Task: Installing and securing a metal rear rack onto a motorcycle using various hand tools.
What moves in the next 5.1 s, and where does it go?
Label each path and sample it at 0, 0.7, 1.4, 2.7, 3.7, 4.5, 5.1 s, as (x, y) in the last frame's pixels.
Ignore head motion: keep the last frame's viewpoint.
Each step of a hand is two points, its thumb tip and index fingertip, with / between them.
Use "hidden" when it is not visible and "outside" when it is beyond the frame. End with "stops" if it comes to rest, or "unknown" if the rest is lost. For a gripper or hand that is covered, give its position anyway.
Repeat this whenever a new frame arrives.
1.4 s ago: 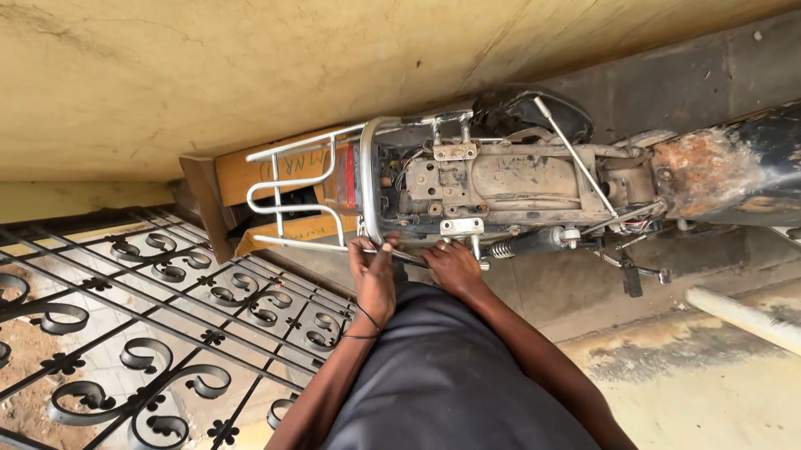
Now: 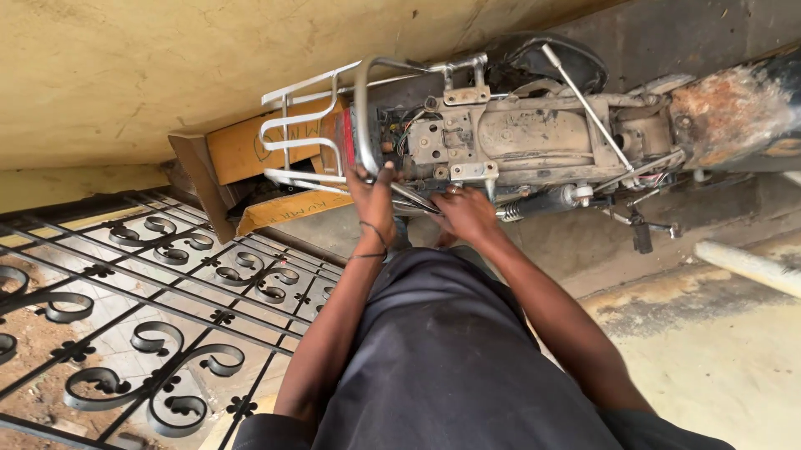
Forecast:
chrome rear rack: (365, 131) (365, 126) (365, 122) (362, 114) (360, 123) (353, 121) (348, 120)
left hand: (390, 166)/(367, 170) (405, 166)/(379, 173) (364, 139)/(345, 137) (380, 79)/(371, 81) (375, 78)/(364, 79) (452, 175)/(457, 98) (462, 178)/(459, 88)

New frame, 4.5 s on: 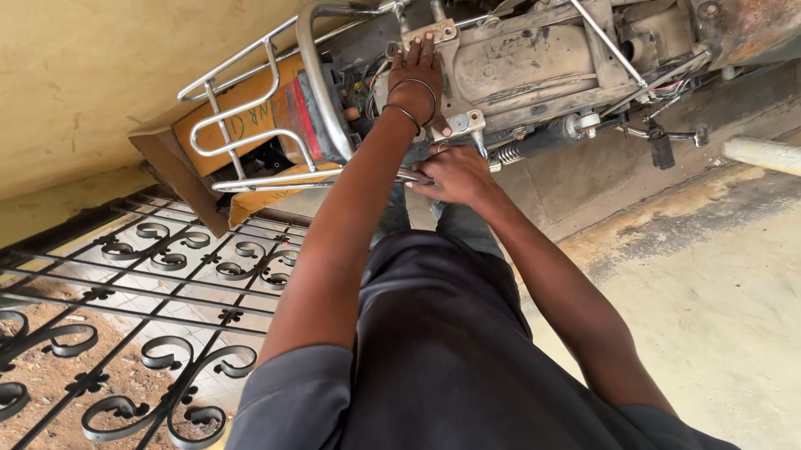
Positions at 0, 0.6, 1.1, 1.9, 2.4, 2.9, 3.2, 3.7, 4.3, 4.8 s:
chrome rear rack: (323, 103) (316, 103) (318, 110) (316, 137) (330, 146) (345, 145) (337, 141) (317, 118) (330, 112) (334, 109)
left hand: (444, 142)/(437, 50) (455, 144)/(436, 39) (455, 151)/(440, 47) (445, 158)/(439, 78) (445, 170)/(432, 77) (445, 170)/(429, 80) (440, 151)/(430, 72) (446, 147)/(427, 47) (431, 138)/(427, 62) (427, 133)/(428, 69)
right hand: (416, 188)/(420, 172) (411, 191)/(416, 176) (413, 197)/(415, 180) (459, 162)/(463, 150) unknown

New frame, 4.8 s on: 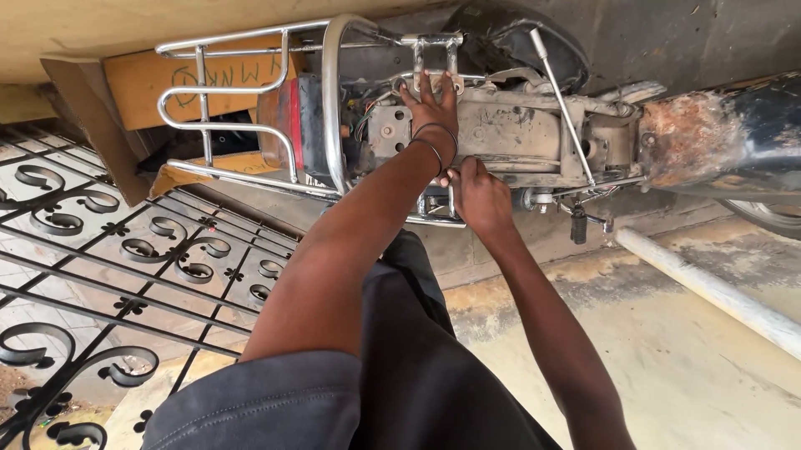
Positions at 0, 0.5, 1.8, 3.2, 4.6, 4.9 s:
chrome rear rack: (332, 112) (332, 111) (335, 104) (334, 118) (345, 161) (350, 167)
rusty bolt: (453, 175) (452, 168) (452, 166) (446, 175) (422, 197) (422, 197)
left hand: (419, 168)/(435, 107) (431, 181)/(436, 105) (429, 176)/(438, 109) (422, 176)/(434, 117) (428, 210)/(435, 119) (432, 211)/(437, 118)

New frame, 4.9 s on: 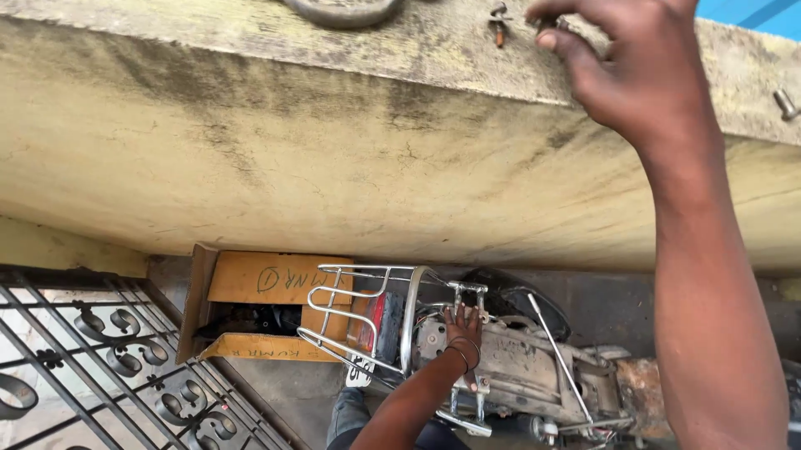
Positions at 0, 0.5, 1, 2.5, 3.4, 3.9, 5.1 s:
chrome rear rack: (405, 335) (432, 309) (422, 300) (413, 297) (415, 296) (414, 301) (417, 305)
dark bolt with washer: (544, 25) (527, 345) (478, 350) (493, 274) (498, 274) stops
left hand: (468, 388)/(479, 313) (417, 352)/(402, 319) (394, 333)/(378, 315) (318, 300)/(322, 299) (330, 298)/(332, 301) stops
right hand: (550, 45)/(548, 25) (526, 345)/(529, 326) (478, 343)/(474, 335) (471, 280)/(477, 279) (468, 281)/(478, 276) (473, 275)/(486, 296) (468, 281)/(483, 282)

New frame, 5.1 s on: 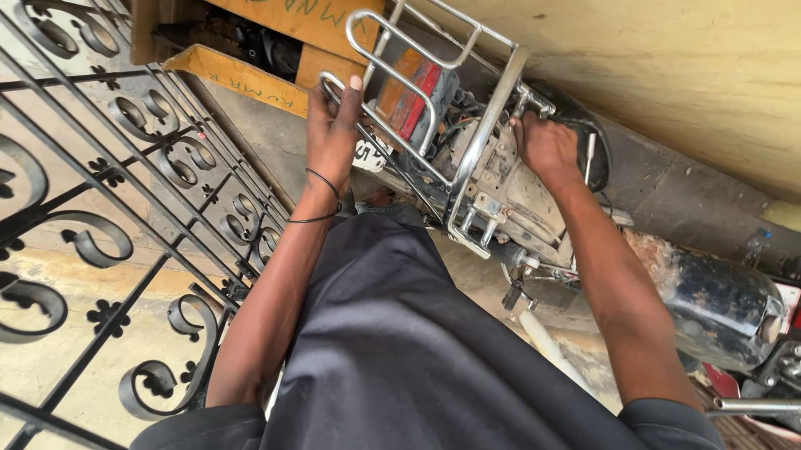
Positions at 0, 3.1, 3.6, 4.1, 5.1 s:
chrome rear rack: (463, 125) (399, 67) (398, 61) (444, 122) (424, 153)
dark bolt with washer: (517, 122) hidden hidden hidden (478, 140)
left hand: (356, 77)/(348, 76) (352, 78)/(333, 90) (355, 77)/(333, 90) (355, 92)/(344, 97) (330, 103)/(327, 113)

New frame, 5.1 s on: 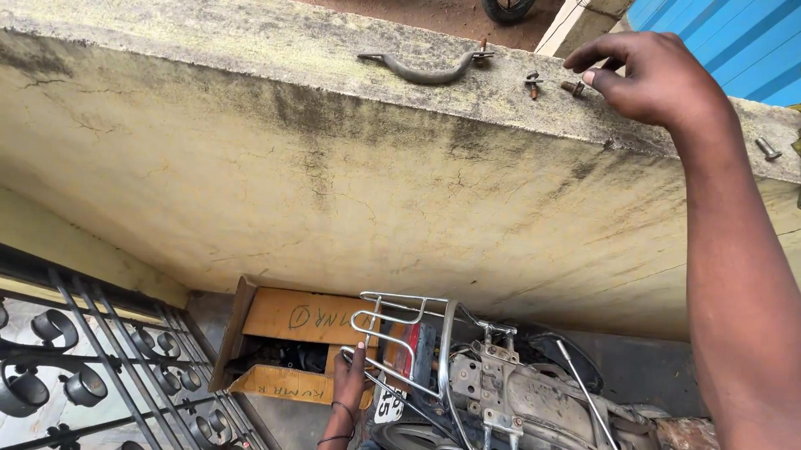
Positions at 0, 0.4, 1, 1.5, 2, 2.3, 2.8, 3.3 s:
chrome rear rack: (438, 363) (435, 360) (430, 360) (426, 356) (428, 341) (426, 347) (431, 346) (437, 351)
silver bolt: (767, 149) (767, 149) (767, 149) outside (599, 293) (530, 341) (513, 349) (512, 344)
left hand: (360, 344)/(360, 353) (358, 341)/(357, 351) (353, 340)/(350, 347) (352, 336)/(348, 347) (351, 337)/(349, 344) (348, 340)/(344, 350) (353, 334)/(348, 343) (355, 337)/(353, 344)
right hand: (595, 75)/(577, 59) (577, 95)/(567, 73) (583, 101)/(585, 65) (786, 103)/(787, 114) unknown

